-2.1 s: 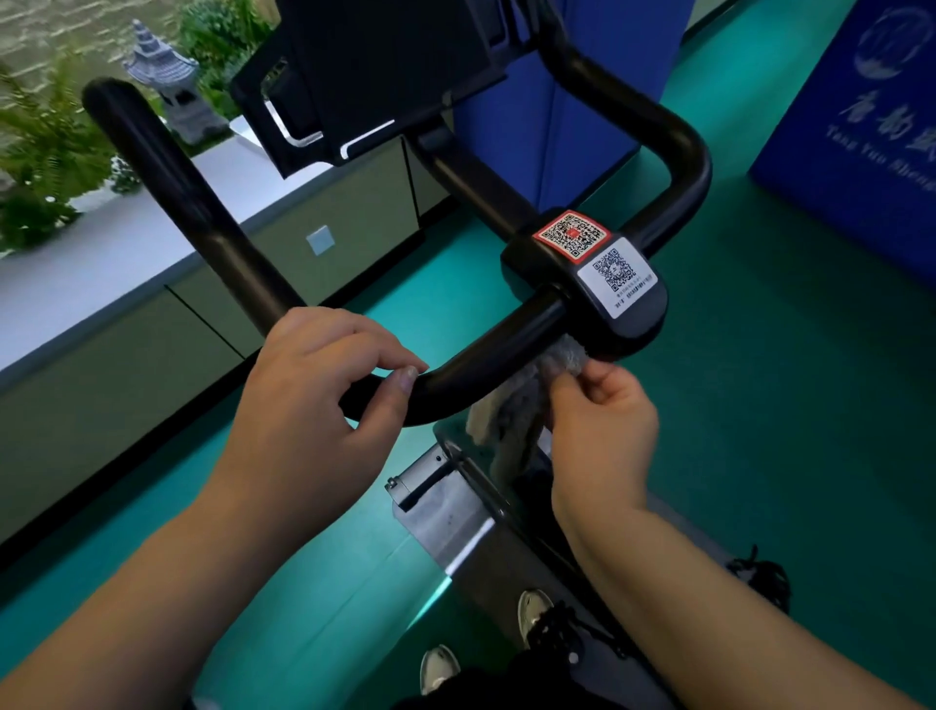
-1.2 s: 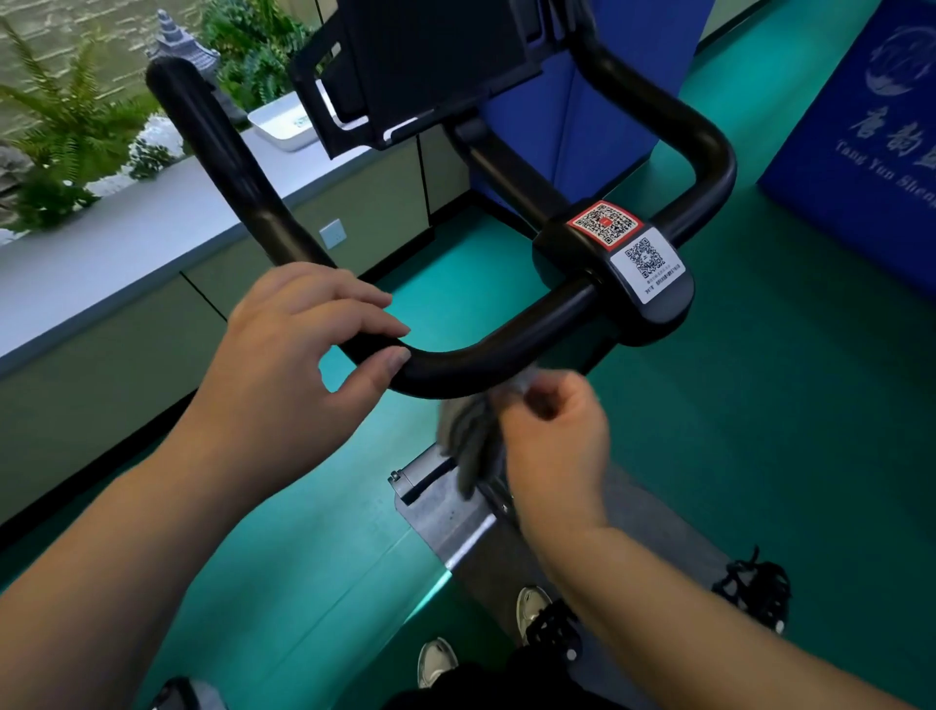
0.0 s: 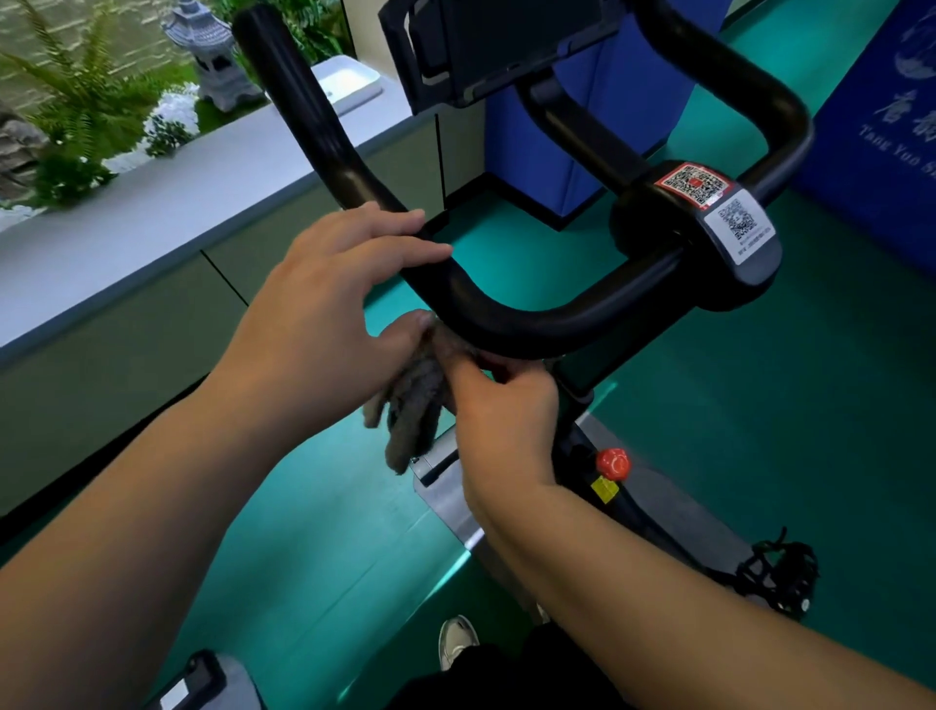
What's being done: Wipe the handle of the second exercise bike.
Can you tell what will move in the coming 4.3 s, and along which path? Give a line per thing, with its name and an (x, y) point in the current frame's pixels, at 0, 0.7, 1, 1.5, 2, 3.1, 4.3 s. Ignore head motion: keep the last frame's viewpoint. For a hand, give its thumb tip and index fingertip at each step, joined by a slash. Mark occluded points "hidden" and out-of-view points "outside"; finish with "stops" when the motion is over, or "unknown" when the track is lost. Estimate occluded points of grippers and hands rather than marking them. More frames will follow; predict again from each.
small gray cleaning cloth: (414, 389) (476, 414) (516, 355) (497, 291) (394, 213) (564, 341) outside
left hand: (428, 310)/(448, 240) (422, 306)/(446, 240) (392, 297)/(439, 229) (329, 267)/(362, 190) (317, 230)/(361, 157) (358, 349)/(384, 290) outside
right hand: (439, 335)/(451, 334) (503, 372)/(516, 373) (526, 309)/(543, 274) (494, 288)/(501, 230) (388, 222)/(377, 167) (568, 336)/(511, 299) outside

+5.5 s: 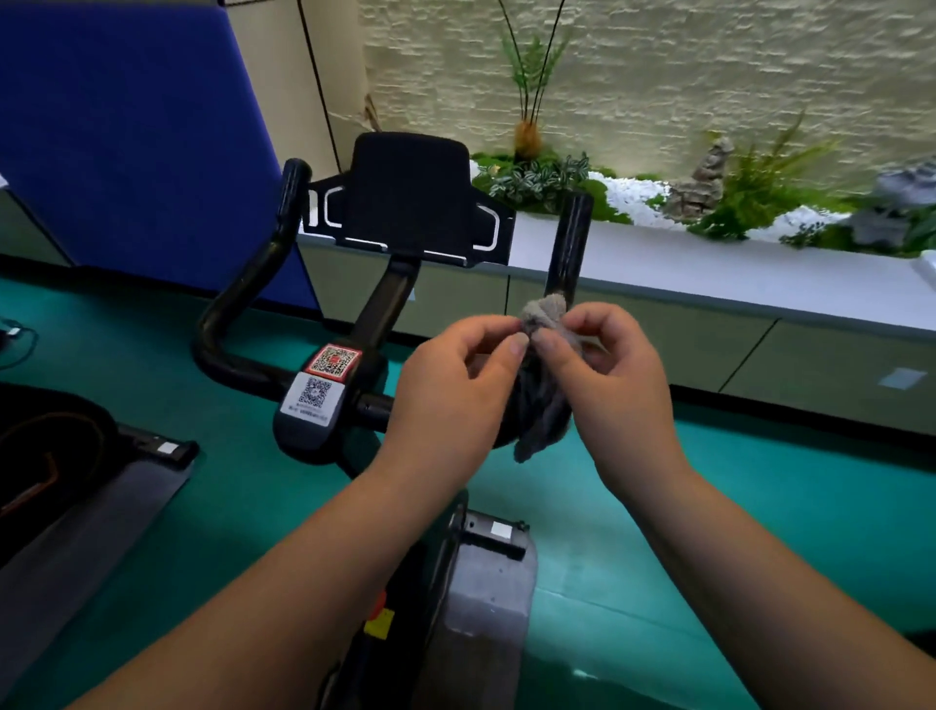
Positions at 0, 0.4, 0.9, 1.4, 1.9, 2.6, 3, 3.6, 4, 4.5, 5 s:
small gray cleaning cloth: (541, 373) (501, 336) (557, 244) (589, 235) (588, 194) (593, 195) (587, 234) (588, 196) (592, 211) (589, 187) (580, 246)
left hand: (519, 338)/(529, 318) (507, 307)/(496, 258) (559, 222)/(550, 181) (575, 242)/(580, 218) (582, 203)/(575, 191) (602, 196)/(582, 184) (584, 229)/(580, 221) (585, 200)/(587, 190) (590, 208)/(592, 204) (592, 184)/(593, 174) (581, 243)/(575, 225)
right hand: (541, 334)/(555, 328) (549, 304)/(519, 293) (608, 241)/(604, 211) (599, 235)/(583, 200) (604, 240)/(583, 199) (603, 241)/(580, 203) (606, 243)/(584, 202) (596, 252)/(590, 211) (599, 259)/(588, 221) stops

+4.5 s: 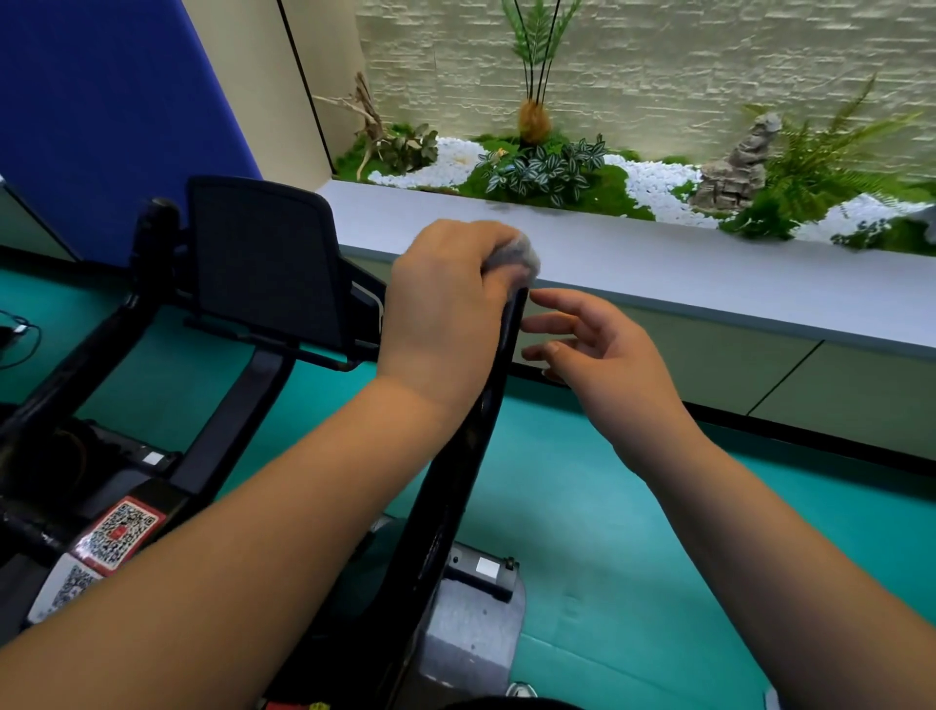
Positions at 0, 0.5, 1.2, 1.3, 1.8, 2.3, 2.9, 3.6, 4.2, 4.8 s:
small gray cleaning cloth: (515, 259) (501, 348) (493, 412) (484, 436) (473, 466) (451, 487) (438, 435) (558, 426) (521, 396) (526, 352)
left hand: (519, 255)/(522, 238) (501, 345)/(496, 315) (493, 408)/(499, 393) (479, 437)/(491, 421) (461, 467)/(480, 454) (450, 484)/(468, 455) (466, 400)/(442, 375) (463, 414)/(532, 312) (398, 336)/(425, 304) (423, 323)/(436, 314)
right hand: (550, 347)/(529, 294) (547, 349)/(526, 298) (528, 357)/(525, 295) (524, 358)/(523, 293) (511, 371)/(523, 299) (495, 386)/(519, 325) (505, 419)/(489, 416) (558, 378)/(553, 335) (524, 359)/(523, 341) (529, 306)/(510, 277)

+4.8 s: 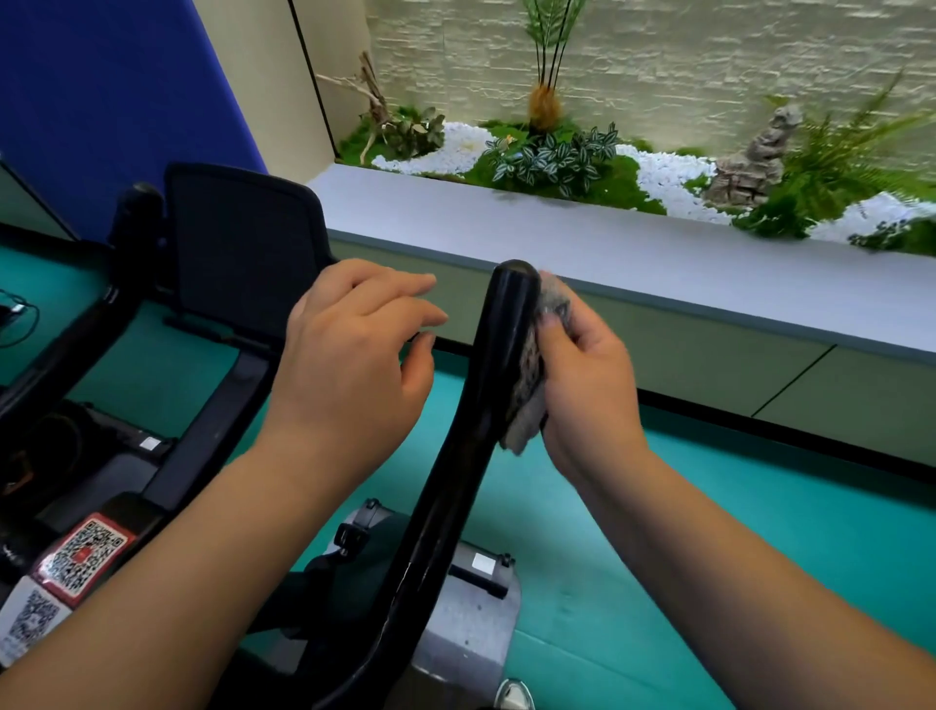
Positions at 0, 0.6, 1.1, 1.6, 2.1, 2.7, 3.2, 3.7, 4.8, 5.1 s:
small gray cleaning cloth: (532, 363) (538, 334) (530, 284) (489, 296) (457, 372) (437, 413) (423, 464) (462, 436) (430, 552) (412, 598)
left hand: (421, 331)/(436, 320) (417, 333)/(434, 332) (416, 337)/(433, 327) (392, 344)/(405, 285) (362, 352)/(380, 288) (355, 351)/(379, 283) (363, 372)/(384, 288) (366, 399)/(379, 300) (231, 530)/(270, 475) (144, 563)/(188, 513)
right hand: (538, 314)/(518, 281) (543, 294)/(531, 255) (543, 274)/(485, 253) (476, 304)/(458, 285) (444, 377)/(439, 366) (412, 410)/(428, 389) (395, 465)/(401, 453) (447, 444)/(436, 405) (416, 527)/(399, 486) (403, 560)/(390, 522)

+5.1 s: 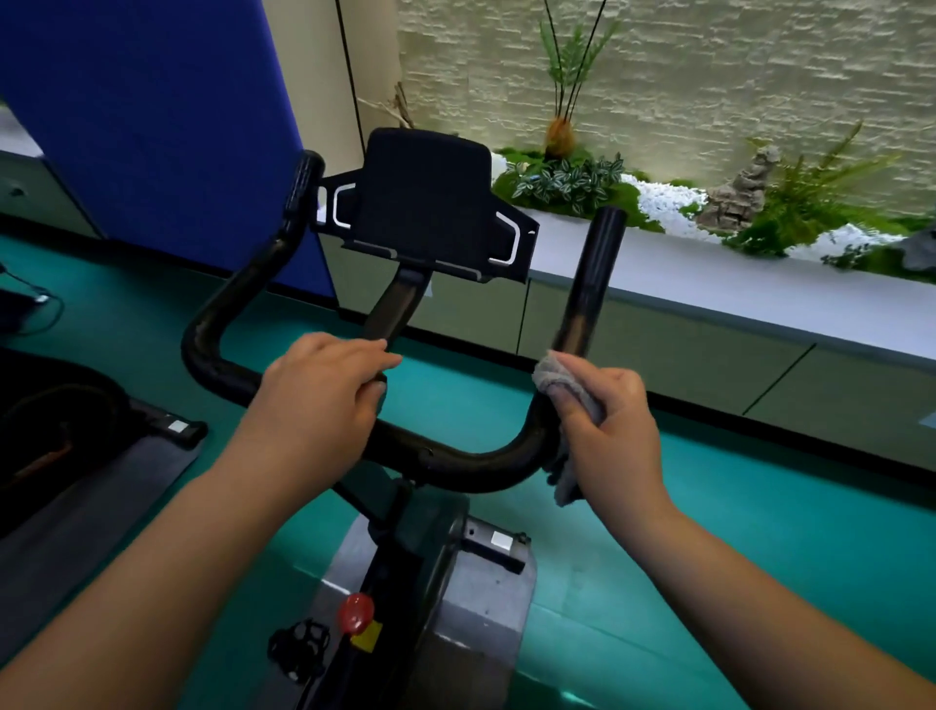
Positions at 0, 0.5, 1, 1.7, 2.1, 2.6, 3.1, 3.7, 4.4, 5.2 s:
small gray cleaning cloth: (562, 398) (570, 393) (549, 399) (529, 429) (516, 445) (532, 475) (528, 482) (561, 442) (518, 395) (466, 425)
left hand: (372, 381)/(395, 355) (375, 368)/(388, 350) (380, 387)/(397, 376) (378, 393)/(397, 386) (377, 394)/(393, 388) (374, 393)/(393, 390) (373, 394)/(389, 389) (371, 393)/(388, 391) (368, 395)/(382, 400) (364, 393)/(377, 402)
right hand: (553, 377)/(549, 348) (572, 374)/(569, 342) (543, 385)/(538, 364) (519, 423)/(525, 394) (505, 439)/(523, 406) (551, 428)/(553, 412) (573, 440)/(541, 432) (573, 403)/(573, 385) (526, 400)/(525, 395) (446, 428)/(473, 442)

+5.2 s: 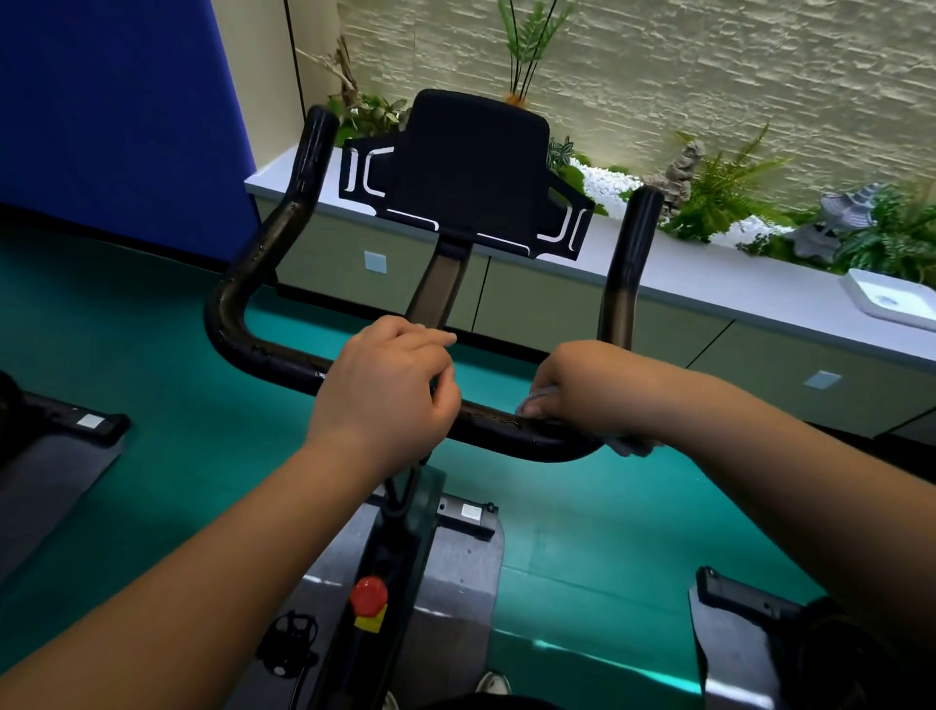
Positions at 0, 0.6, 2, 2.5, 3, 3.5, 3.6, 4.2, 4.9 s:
small gray cleaning cloth: (538, 400) (533, 398) (494, 399) (488, 384) (463, 371) (512, 414) (530, 418) (459, 407) (496, 462)
left hand: (442, 372)/(446, 381) (425, 360)/(438, 343) (398, 360)/(429, 336) (399, 359)/(428, 336) (399, 360)/(428, 337) (401, 358)/(431, 338) (404, 358)/(433, 338) (400, 359)/(430, 338) (395, 359)/(430, 337)
right hand: (521, 404)/(542, 416) (523, 397)/(513, 395) (462, 421)/(471, 381) (464, 388)/(469, 382) (441, 374)/(452, 373) (446, 387)/(454, 397) (466, 391)/(480, 402) (440, 417)/(440, 398) (478, 465)/(482, 438)

